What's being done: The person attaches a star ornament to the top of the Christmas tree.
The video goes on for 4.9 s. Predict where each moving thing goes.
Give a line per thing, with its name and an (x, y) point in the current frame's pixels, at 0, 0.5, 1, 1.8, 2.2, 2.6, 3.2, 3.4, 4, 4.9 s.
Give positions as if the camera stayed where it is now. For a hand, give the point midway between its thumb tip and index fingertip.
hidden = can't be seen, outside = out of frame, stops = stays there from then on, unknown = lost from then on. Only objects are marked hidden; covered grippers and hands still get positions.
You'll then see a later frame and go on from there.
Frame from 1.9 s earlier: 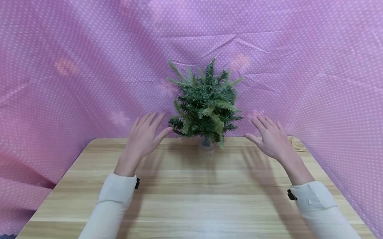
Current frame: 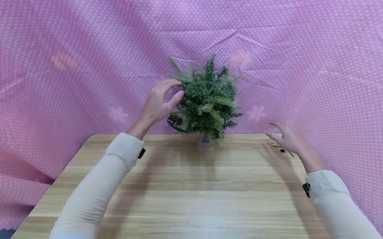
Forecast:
gold star tree topper: (286, 140) (286, 140) (286, 140) (286, 140) (286, 140) (284, 141) (284, 141) (284, 141) (285, 141) (277, 138)
left hand: (180, 88) (188, 86) (194, 83) (201, 87) stops
right hand: (265, 128) (272, 131) (277, 133) (285, 138) (285, 141) (286, 143) (286, 145) (285, 148) (285, 149) (277, 141)

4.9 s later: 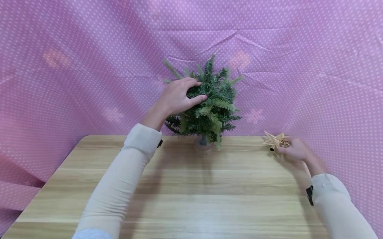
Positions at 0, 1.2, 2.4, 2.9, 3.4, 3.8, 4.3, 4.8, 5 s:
gold star tree topper: (276, 141) (267, 129) (260, 110) (260, 101) (258, 89) (254, 77) (251, 71) (245, 66) (243, 64)
right hand: (275, 144) (268, 133) (262, 117) (261, 108) (259, 96) (255, 85) (251, 78) (246, 74) (243, 72)

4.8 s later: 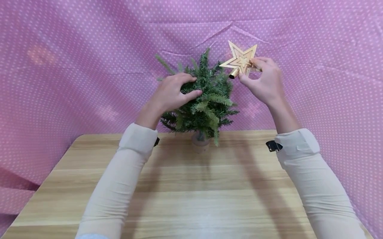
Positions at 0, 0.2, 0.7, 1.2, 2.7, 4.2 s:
gold star tree topper: (241, 60) (238, 58) (234, 57) (231, 53) (223, 42) (217, 37)
right hand: (242, 68) (238, 66) (234, 65) (230, 61) (222, 49) (214, 48)

